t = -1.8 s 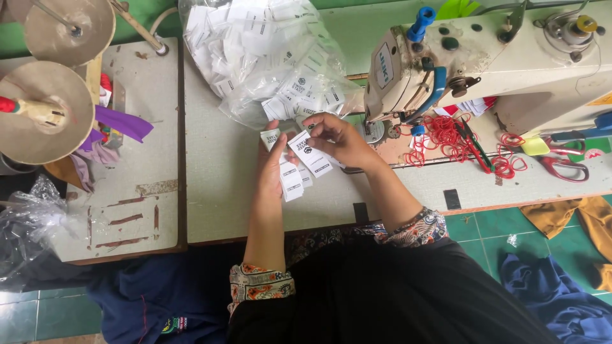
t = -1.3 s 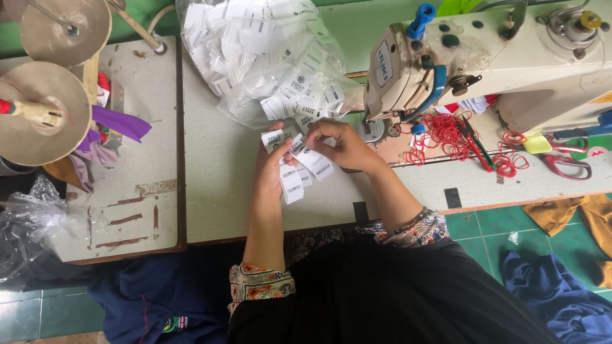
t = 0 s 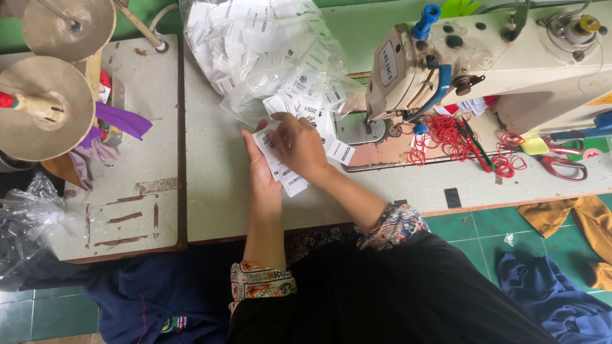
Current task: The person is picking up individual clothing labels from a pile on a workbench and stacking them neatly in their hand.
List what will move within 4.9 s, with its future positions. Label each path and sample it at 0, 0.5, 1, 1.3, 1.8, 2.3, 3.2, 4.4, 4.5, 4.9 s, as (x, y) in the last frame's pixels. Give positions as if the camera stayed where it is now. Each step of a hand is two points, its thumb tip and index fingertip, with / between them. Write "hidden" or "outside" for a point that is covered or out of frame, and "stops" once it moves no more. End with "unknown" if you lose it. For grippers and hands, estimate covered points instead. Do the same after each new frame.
white printed clothing label: (334, 147) (334, 147) (334, 147) (331, 146) (324, 143) (283, 152) hidden hidden hidden hidden
white printed clothing label: hidden hidden hidden hidden hidden (339, 145) (324, 140) (277, 156) stops
left hand: (245, 134)/(264, 121) (247, 131)/(244, 124) (251, 132)/(247, 124) (249, 131)/(249, 125) (268, 132)/(258, 120) (244, 129)/(257, 117) (268, 145)/(255, 129) (242, 135)/(249, 125) stops
right hand: (274, 133)/(272, 120) (280, 198)/(274, 150) (284, 172)/(281, 149) (330, 149)/(337, 136) (329, 136)/(328, 133) (278, 138)/(279, 132) (322, 146)/(322, 131) (295, 176)/(283, 148) (295, 179)/(279, 154) (288, 174)/(277, 159)

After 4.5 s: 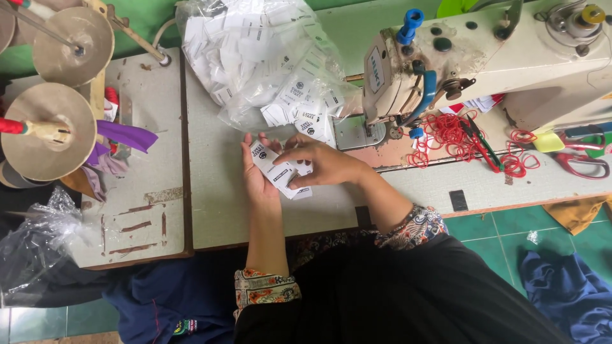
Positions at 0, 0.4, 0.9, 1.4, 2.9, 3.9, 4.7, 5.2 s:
white printed clothing label: (317, 131) (317, 131) (317, 131) (312, 134) (302, 145) (315, 126) (303, 148) (315, 129)
left hand: (242, 144)/(249, 134) (244, 143)/(251, 134) (250, 142)/(245, 130) (259, 142)/(251, 134) (286, 140)/(276, 138) (280, 141)/(269, 133) (281, 139)/(273, 134) (276, 141)/(268, 133)
right hand: (289, 189)/(272, 164) (282, 183)/(271, 169) (286, 174)/(276, 162) (308, 141)/(319, 129) (296, 143)/(293, 126) (314, 115)/(310, 110) (298, 141)/(296, 139) (316, 115)/(314, 117)

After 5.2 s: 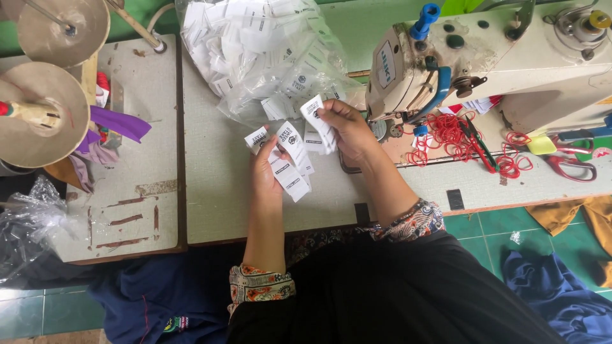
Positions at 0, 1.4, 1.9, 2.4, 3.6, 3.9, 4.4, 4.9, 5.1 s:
stack of white clothing labels: (281, 167) (261, 152) (262, 161) (264, 162) (288, 163) stops
white printed clothing label: (319, 124) (260, 150) hidden hidden hidden hidden hidden hidden hidden
white printed clothing label: (302, 161) hidden (288, 151) (280, 152) hidden hidden hidden hidden hidden
white printed clothing label: hidden (314, 125) (314, 125) (314, 125) (309, 132) (308, 137) (308, 131) (309, 136) (312, 138)
left hand: (277, 136)/(268, 128) (241, 132)/(239, 124) (223, 139)/(231, 129) (231, 138)/(237, 127) (290, 127)/(274, 125) (288, 127)/(273, 124) (296, 131)/(280, 125) (293, 131)/(280, 126) (290, 130)/(277, 125)
right hand: (319, 111)/(317, 112) (268, 177)/(258, 156) (293, 172)/(305, 155) (291, 168)/(283, 157) (311, 122)/(313, 121) (310, 131)/(310, 128) (309, 127)/(310, 120) (305, 122)/(301, 112) (304, 123)/(303, 114)

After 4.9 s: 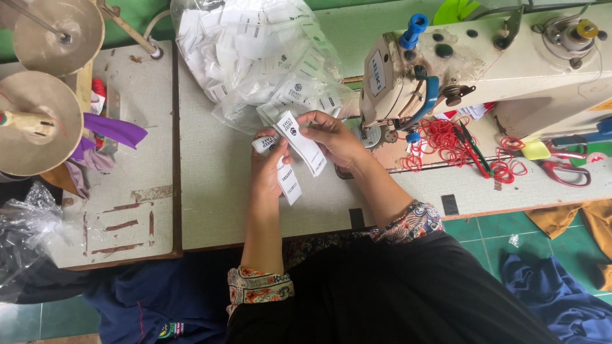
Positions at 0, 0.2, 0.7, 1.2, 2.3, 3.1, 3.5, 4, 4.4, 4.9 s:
stack of white clothing labels: (283, 172) (281, 172) (280, 172) (282, 173) (283, 174) (261, 166) (259, 160) (257, 165) (267, 164) (275, 169)
white printed clothing label: (302, 143) (305, 145) (313, 124) (300, 139) (299, 139) (260, 163) hidden hidden hidden hidden
white printed clothing label: hidden hidden hidden hidden hidden (291, 131) (291, 131) (291, 131) (296, 130) (276, 142)
left hand: (286, 139)/(274, 133) (284, 138)/(270, 133) (279, 137)/(265, 131) (288, 140)/(273, 133) (288, 140)/(275, 134) (230, 141)/(235, 130) (221, 146)/(236, 134) (239, 139)/(245, 134) (232, 139)/(242, 126) (232, 137)/(249, 124)
right hand: (298, 129)/(294, 120) (297, 131)/(296, 122) (317, 113)/(316, 108) (305, 121)/(303, 136) (313, 120)/(304, 118) (254, 165)/(247, 142) (279, 180)/(255, 143) (266, 200)/(243, 171) (295, 141)/(310, 123) (275, 143)/(282, 123)

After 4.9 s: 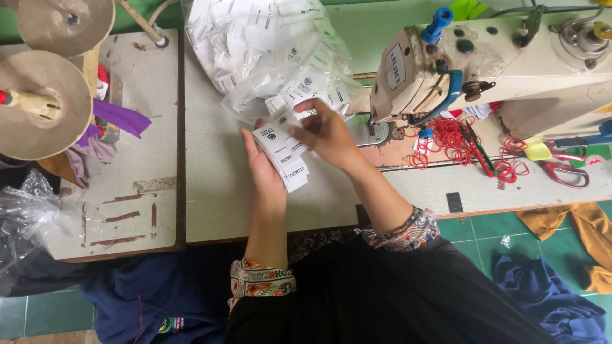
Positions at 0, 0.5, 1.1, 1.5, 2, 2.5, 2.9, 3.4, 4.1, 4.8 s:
stack of white clothing labels: (284, 162) (275, 151) (280, 160) (281, 159) (280, 159) (279, 158) (279, 159) (280, 159) stops
white printed clothing label: (292, 133) (274, 148) hidden hidden hidden hidden hidden hidden hidden hidden
left hand: (242, 128)/(260, 116) (244, 128)/(253, 122) (248, 130)/(250, 125) (250, 129)/(251, 123) (249, 129)/(250, 124) (248, 129)/(249, 124) (248, 130)/(249, 124) (249, 129)/(249, 124) (260, 126)/(262, 117) (266, 127)/(265, 120)
right hand: (289, 134)/(295, 115) (270, 173)/(271, 143) (309, 101)/(292, 86) (325, 139)/(295, 128) (323, 111)/(285, 99) (301, 107)/(302, 91) (299, 109)/(311, 83) (310, 158)/(312, 123) (310, 139)/(316, 116) (315, 132)/(316, 119)

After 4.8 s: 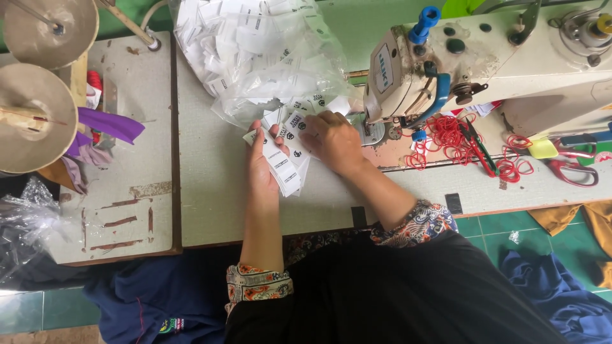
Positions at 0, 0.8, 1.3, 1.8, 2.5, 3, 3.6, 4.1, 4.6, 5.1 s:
stack of white clothing labels: (278, 164) (286, 167) (287, 169) (283, 165) (279, 163) (281, 164) (269, 158) (262, 155) (269, 160) (272, 161)
white printed clothing label: (301, 127) (302, 133) (299, 131) (307, 130) (286, 135) (290, 133) (270, 153) (261, 152) hidden hidden
left hand: (259, 130)/(259, 123) (296, 135)/(277, 124) (294, 135)/(274, 121) (264, 126)/(268, 121) (273, 133)/(254, 123) (277, 133)/(255, 123) (245, 130)/(247, 119) (231, 132)/(234, 121) (233, 133)/(240, 125) (240, 131)/(246, 122)
right hand: (308, 135)/(308, 121) (305, 133)/(299, 107) (299, 138)/(294, 134) (310, 119)/(308, 125) (283, 129)/(283, 132) (288, 129)/(288, 133) (264, 145)/(264, 135) (274, 185)/(259, 159) (308, 157)/(307, 135) (307, 139)/(311, 124)

